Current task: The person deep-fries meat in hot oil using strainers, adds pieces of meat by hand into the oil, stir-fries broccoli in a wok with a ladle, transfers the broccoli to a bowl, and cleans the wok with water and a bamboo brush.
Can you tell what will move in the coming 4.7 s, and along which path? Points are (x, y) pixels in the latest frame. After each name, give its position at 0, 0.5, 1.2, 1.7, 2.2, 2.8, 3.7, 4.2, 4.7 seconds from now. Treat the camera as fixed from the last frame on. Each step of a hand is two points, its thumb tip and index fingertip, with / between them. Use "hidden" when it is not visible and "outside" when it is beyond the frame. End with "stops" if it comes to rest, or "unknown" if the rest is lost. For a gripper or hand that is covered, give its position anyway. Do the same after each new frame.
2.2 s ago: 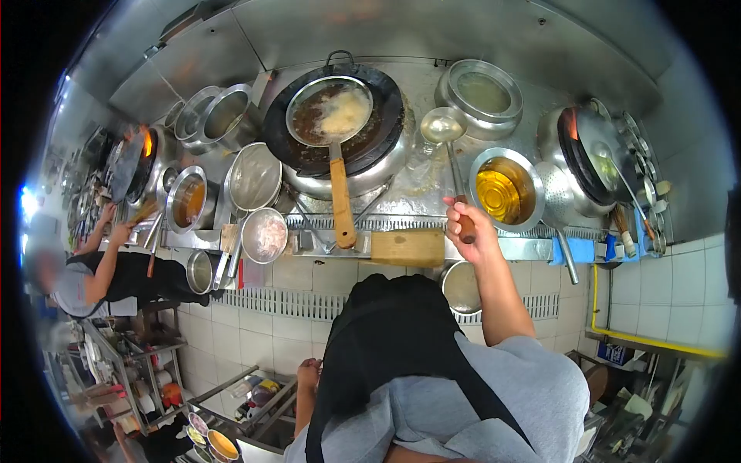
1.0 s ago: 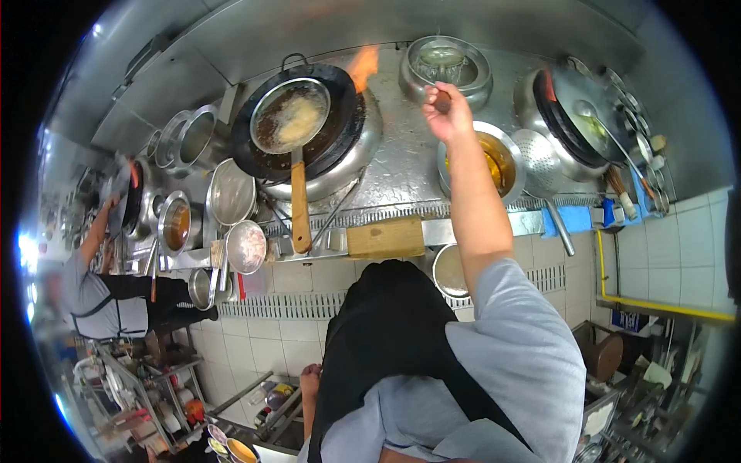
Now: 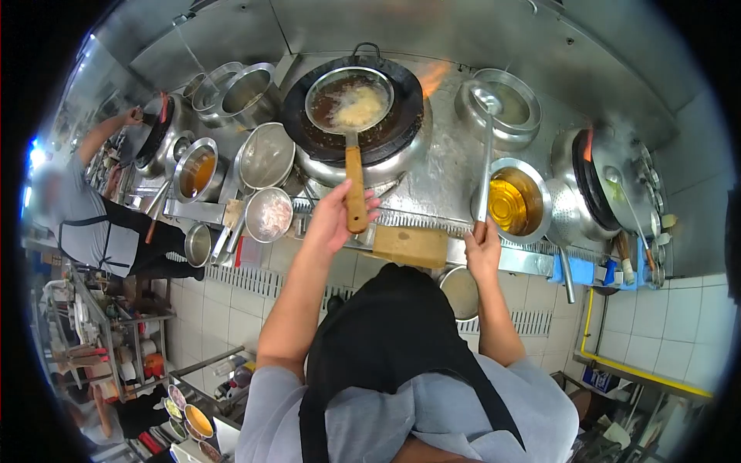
long steel ladle with wooden grip: (487, 156) (440, 131) (347, 67) (334, 123) (326, 87) (351, 102) (304, 157) (408, 442) (414, 458)
mesh strainer with wooden handle: (351, 127) (342, 123) (320, 113) (300, 103) (318, 104) (332, 115) (227, 98) (229, 106) (227, 108)
batch of golden fried meat pieces: (358, 108) (350, 103) (328, 94) (306, 81) (329, 75) (340, 98) (355, 94) (520, 374) outside
left hand: (351, 180)/(366, 183) (302, 214)/(306, 207) (252, 222)/(257, 210) (237, 212)/(241, 201) (245, 211)/(251, 200) (275, 213)/(280, 203) (205, 182)/(204, 175) (195, 186)/(200, 173) unknown
right hand: (467, 233)/(480, 219) (419, 222)/(433, 202) (322, 151)/(352, 108) (320, 181)/(352, 157) (337, 139)/(355, 104) (366, 177)/(382, 138) (306, 236)/(320, 207) (365, 434)/(392, 422) unknown

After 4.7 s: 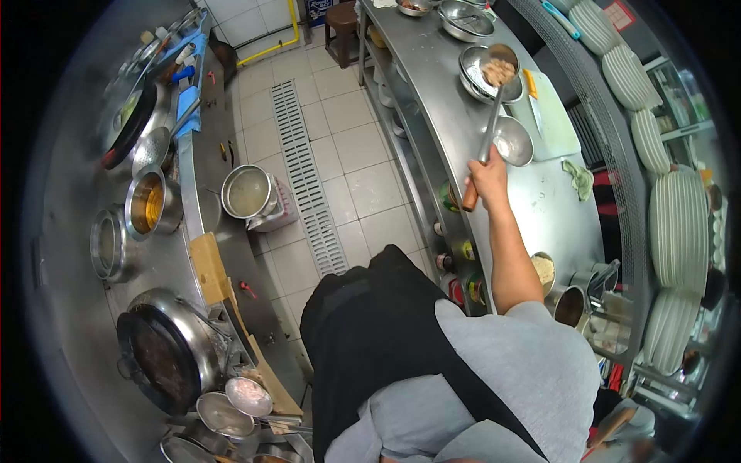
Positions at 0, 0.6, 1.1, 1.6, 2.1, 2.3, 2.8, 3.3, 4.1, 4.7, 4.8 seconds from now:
long steel ladle with wooden grip: (292, 145) (356, 122) (194, 254) (185, 261) stops
batch of golden fried meat pieces: (364, 79) (498, 85) (498, 85) (498, 85) (498, 85) (498, 85) (498, 85) hidden hidden hidden hidden
small steel bowl: (249, 396) (249, 396) (249, 396) (223, 386) (244, 386) (279, 397) (496, 256) hidden hidden hidden hidden
clump of raw battered meat: (251, 395) (251, 395) (251, 395) (232, 374) (238, 359) (240, 378) (319, 381) (397, 361) (358, 364) (356, 347) (358, 346)

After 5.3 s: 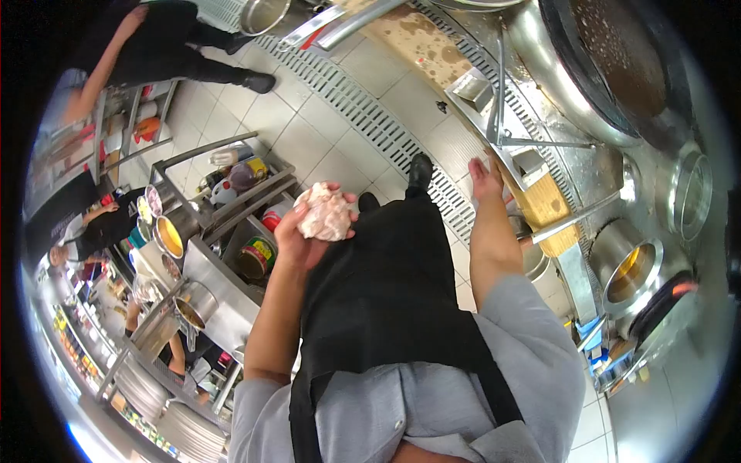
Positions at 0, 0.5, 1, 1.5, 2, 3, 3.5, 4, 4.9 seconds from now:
clump of raw battered meat: (324, 213) (363, 179) (371, 104) (440, 63) (456, 41) (456, 19) (502, 27) (524, 30) (506, 3)
small piece of battered meat: hidden hidden hidden (633, 98) (670, 98) (657, 104) (664, 68) stops
small piece of battered meat: hidden hidden hidden hidden hidden hidden (633, 41) (621, 67) (681, 118)
left hand: (299, 206)/(336, 184) (366, 175)/(397, 112) (347, 79)/(431, 60) (446, 53)/(486, 39) (453, 22)/(484, 20) (465, 12)/outside (514, 37)/(525, 16) (533, 28)/(542, 16) outside
right hand: (487, 159)/(478, 159) (392, 175)/(372, 146) (476, 129)/(474, 102) (611, 120)/(606, 90) (667, 94)/(659, 77) (631, 90)/(641, 79) (600, 70)/(602, 55) (575, 76)/(572, 56) (659, 108)/(655, 103)

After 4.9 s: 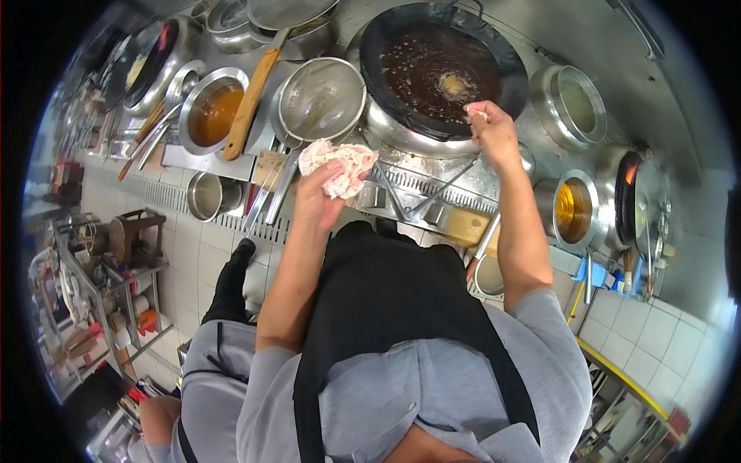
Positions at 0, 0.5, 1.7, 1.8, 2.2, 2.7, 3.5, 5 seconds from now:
clump of raw battered meat: (338, 167) (346, 170) (352, 223) (361, 235) (404, 298) (559, 319) (616, 309) (458, 385)
small piece of battered meat: (476, 113) (463, 101) hidden hidden hidden hidden hidden hidden
left hand: (335, 164)/(343, 145) (349, 169)/(357, 151) (349, 219)/(349, 200) (358, 231)/(358, 210) (403, 296)/(407, 278) (562, 322)/(565, 301) (618, 311)/(615, 300) (467, 383)/(459, 368)
right hand: (469, 114)/(466, 112) (384, 167)/(381, 153) (470, 123)/(474, 122) (479, 128)/(479, 127) (534, 212)/(535, 207) (583, 310)/(581, 307) (594, 284)/(590, 280) (482, 382)/(479, 373)

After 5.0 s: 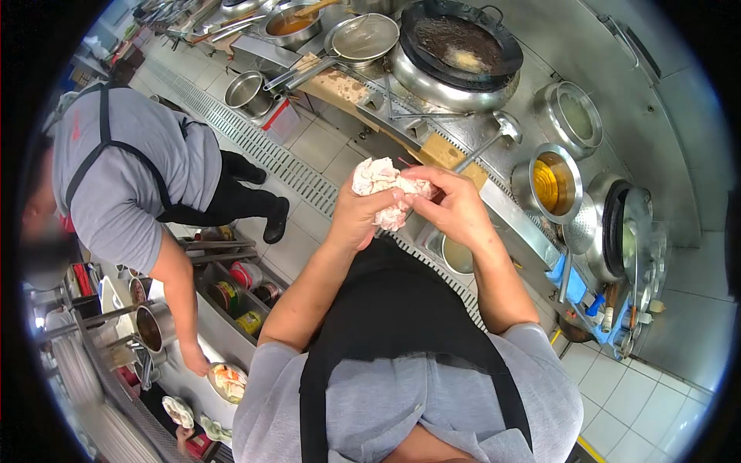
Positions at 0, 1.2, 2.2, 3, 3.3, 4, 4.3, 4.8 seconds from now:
clump of raw battered meat: (384, 191) (353, 40) (377, 23) (380, 31) (372, 31) (376, 27) (369, 31) (380, 33)
left hand: (396, 189)/(392, 168) (356, 36)/(365, 38) (383, 20)/(388, 22) (372, 17)/(389, 23) (379, 21)/(385, 24) (369, 15)/(385, 19) (371, 21)/(379, 23) (387, 30)/(392, 30)
right hand: (415, 196)/(413, 175) (449, 31)/(447, 37) (397, 24)/(398, 18) (468, 50)/(470, 51) (435, 27)/(439, 19) (439, 34)/(439, 35) (409, 26)/(411, 22) (403, 21)/(403, 22)

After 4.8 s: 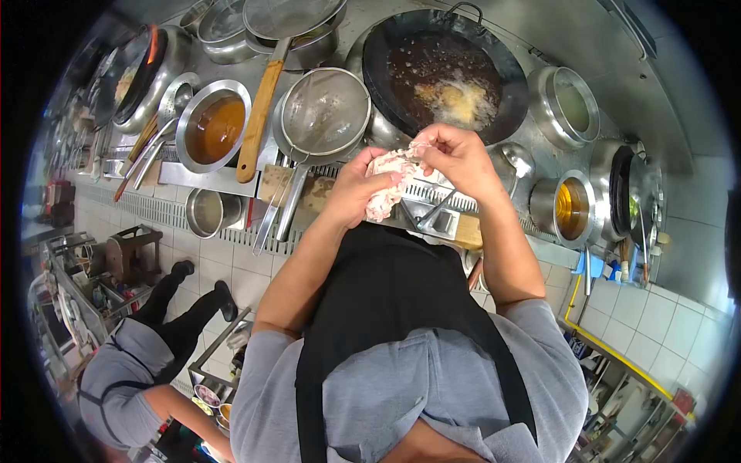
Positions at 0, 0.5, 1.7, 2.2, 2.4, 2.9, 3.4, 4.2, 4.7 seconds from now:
clump of raw battered meat: (389, 182) (399, 182) (373, 181) (384, 178) (372, 183) (366, 171) (369, 176) (368, 180) (373, 185)
left hand: (397, 174)/(394, 154) (408, 190)/(402, 161) (368, 165)/(373, 160) (380, 157)/(377, 146) (366, 153)/(373, 151) (364, 165)/(364, 143) (370, 153)/(371, 149) (359, 158)/(371, 149) (376, 164)/(375, 161)
right hand: (417, 153)/(414, 149) (414, 170)/(405, 156) (441, 114)/(431, 111) (401, 155)/(391, 140) (474, 115)/(460, 108) (484, 110)/(486, 110) (476, 113)/(478, 98) (439, 120)/(431, 111) (389, 168)/(382, 152)

